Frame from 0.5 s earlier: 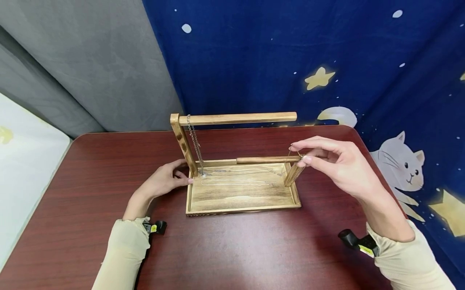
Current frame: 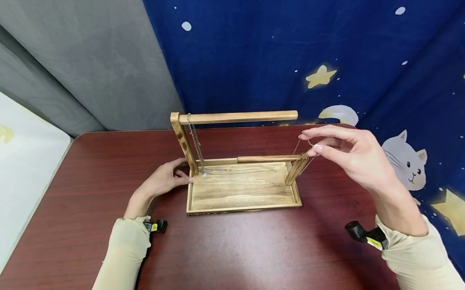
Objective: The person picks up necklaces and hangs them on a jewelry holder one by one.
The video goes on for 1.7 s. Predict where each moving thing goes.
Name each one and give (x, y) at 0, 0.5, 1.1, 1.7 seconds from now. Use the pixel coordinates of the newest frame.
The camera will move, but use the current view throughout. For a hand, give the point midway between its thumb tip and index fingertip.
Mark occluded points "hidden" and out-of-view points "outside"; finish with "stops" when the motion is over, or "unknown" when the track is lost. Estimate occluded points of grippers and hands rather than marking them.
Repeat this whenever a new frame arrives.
thin silver pendant necklace: (299, 153) (301, 145) (303, 135) (303, 126)
right hand: (306, 142) (309, 132) (311, 116) (309, 108)

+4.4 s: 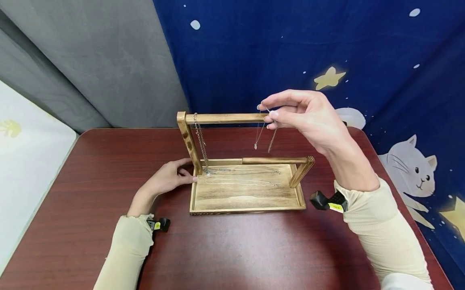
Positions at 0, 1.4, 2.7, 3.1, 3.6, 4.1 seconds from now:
thin silver pendant necklace: (264, 129) (235, 131) (219, 140) stops
right hand: (263, 109) (228, 113) (211, 134) (205, 138) (208, 149) (217, 158)

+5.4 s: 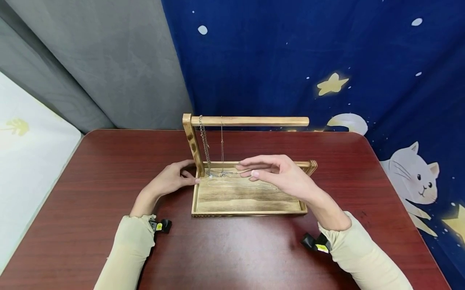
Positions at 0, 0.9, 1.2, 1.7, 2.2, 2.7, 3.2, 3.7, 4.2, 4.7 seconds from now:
right hand: (241, 170) (253, 182) (256, 185) (262, 186) (264, 184) (261, 186) (257, 185) (254, 185) (254, 187) (251, 188)

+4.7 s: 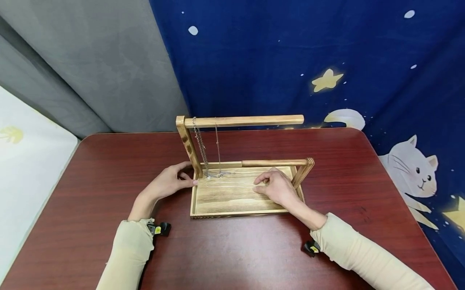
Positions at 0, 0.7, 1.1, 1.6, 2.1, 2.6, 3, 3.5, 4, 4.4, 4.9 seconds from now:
pale gold chain necklace: (240, 185) (240, 186) (241, 185) (241, 185) (245, 188) (251, 193) (255, 191) (265, 183) (272, 175) (279, 163) (290, 149)
right hand: (249, 188) (252, 188) (253, 186) (252, 185) (250, 183) (249, 186) (252, 184) (264, 174) (272, 166) (281, 154) (296, 138)

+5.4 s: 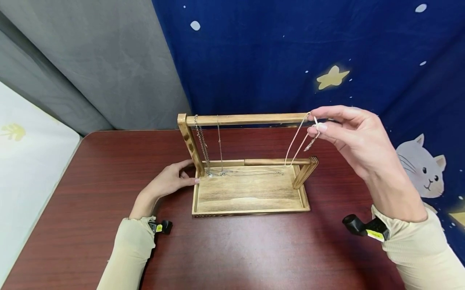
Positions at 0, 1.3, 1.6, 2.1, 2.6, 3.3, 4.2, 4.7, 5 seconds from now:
pale gold chain necklace: (302, 138) (306, 121) (296, 119) (280, 121) (269, 124) (252, 127) (239, 137) stops
right hand: (312, 121) (315, 101) (304, 101) (286, 104) (271, 106) (251, 112) (241, 129) (241, 136) (240, 140)

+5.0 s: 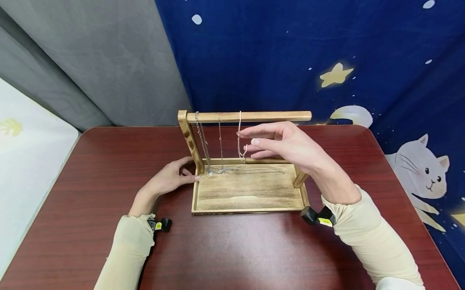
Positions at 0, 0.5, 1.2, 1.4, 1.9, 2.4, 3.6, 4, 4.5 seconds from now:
right hand: (241, 138) (242, 150) (256, 155) (260, 157) (263, 164) (268, 171) (262, 177) (258, 176) (259, 173)

